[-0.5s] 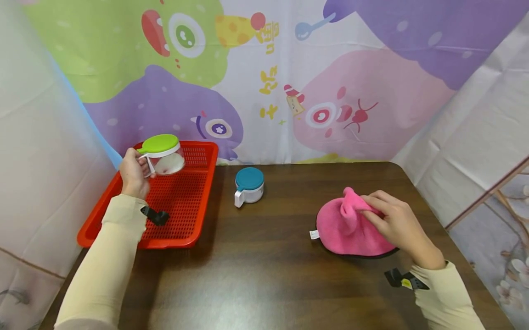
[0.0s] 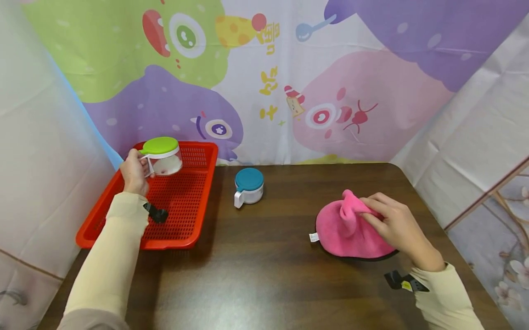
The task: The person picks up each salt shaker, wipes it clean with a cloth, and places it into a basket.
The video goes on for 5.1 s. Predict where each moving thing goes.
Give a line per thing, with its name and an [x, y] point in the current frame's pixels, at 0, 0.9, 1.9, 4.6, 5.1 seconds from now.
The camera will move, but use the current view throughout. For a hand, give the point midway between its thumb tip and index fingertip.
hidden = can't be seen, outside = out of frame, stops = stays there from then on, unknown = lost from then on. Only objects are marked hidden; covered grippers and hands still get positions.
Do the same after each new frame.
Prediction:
green-lidded salt shaker: [162, 156] [157, 165] [159, 167] stops
left hand: [146, 160] [143, 167] [148, 169] [144, 174] [150, 164]

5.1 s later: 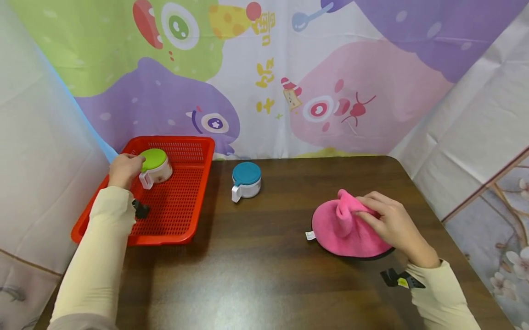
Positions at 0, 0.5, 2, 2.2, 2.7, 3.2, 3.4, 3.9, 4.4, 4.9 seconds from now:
left hand: [146, 160] [156, 149] [205, 154] [210, 155] [229, 164] [237, 175] [235, 178] [232, 185] [236, 188] [241, 188]

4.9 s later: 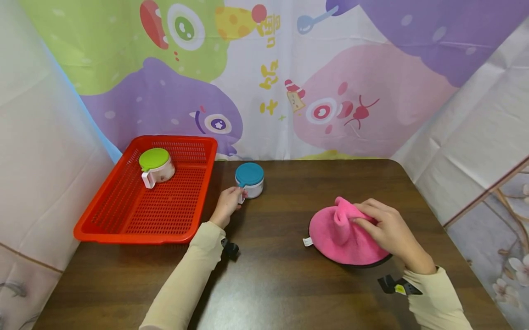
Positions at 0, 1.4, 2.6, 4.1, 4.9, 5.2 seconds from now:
blue-lidded salt shaker: [250, 181] [249, 182] [266, 187] [285, 205] [294, 213] [291, 209]
pink cloth: [345, 233] [345, 233] [349, 232] [338, 208] [331, 210] [327, 213]
left hand: [243, 189] [243, 190] [248, 195] [261, 212] [266, 215] [265, 211]
right hand: [345, 214] [346, 215] [348, 212] [336, 188] [321, 191] [317, 196]

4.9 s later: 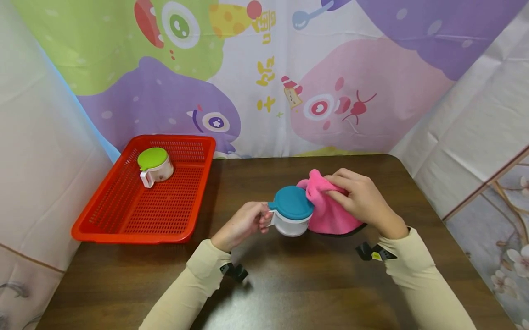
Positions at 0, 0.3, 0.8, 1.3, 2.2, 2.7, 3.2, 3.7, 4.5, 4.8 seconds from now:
blue-lidded salt shaker: [292, 210] [290, 206] [284, 198] [280, 191] [279, 186] [281, 184] [282, 185] [281, 185] [282, 182] [283, 181]
pink cloth: [329, 205] [325, 209] [321, 212] [313, 217] [299, 220] [293, 222] [288, 226] [288, 231] [288, 229] [284, 229]
left hand: [265, 212] [264, 209] [258, 202] [255, 197] [254, 194] [257, 194] stops
right hand: [319, 187] [315, 193] [313, 198] [305, 203] [291, 206] [283, 206] [278, 211] [278, 214] [281, 207] [279, 207]

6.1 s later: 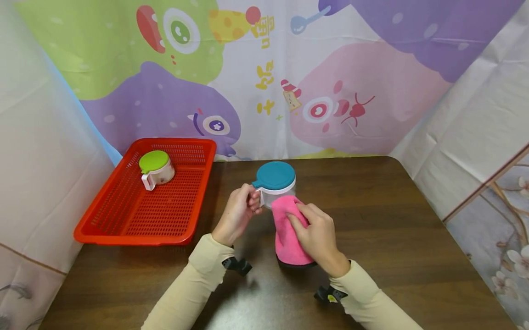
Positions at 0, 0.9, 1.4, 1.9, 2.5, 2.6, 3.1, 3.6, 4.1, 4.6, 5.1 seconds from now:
blue-lidded salt shaker: [275, 183] [275, 187] [273, 190] [277, 196] [281, 208] [282, 210] [287, 219] [289, 224] [293, 227] stops
pink cloth: [290, 231] [294, 224] [298, 223] [308, 220] [315, 222] [315, 222] [317, 215] [311, 209] [290, 199] [280, 201] [275, 198]
left hand: [252, 192] [252, 196] [250, 198] [250, 201] [250, 206] [250, 207] [254, 211] [256, 213] stops
right hand: [286, 210] [289, 203] [294, 200] [303, 196] [306, 195] [306, 194] [301, 191] [290, 189] [277, 193] [272, 200] [271, 193]

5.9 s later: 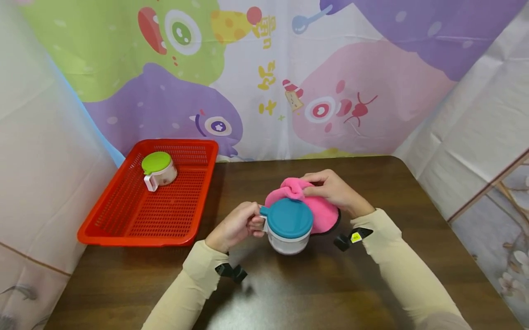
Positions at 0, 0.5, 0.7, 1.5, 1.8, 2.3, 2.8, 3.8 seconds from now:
pink cloth: [309, 203] [316, 210] [317, 212] [316, 211] [312, 207] [294, 200] [281, 201] [315, 213]
right hand: [293, 187] [300, 189] [302, 191] [298, 189] [293, 188] [280, 194] [275, 199] [296, 191]

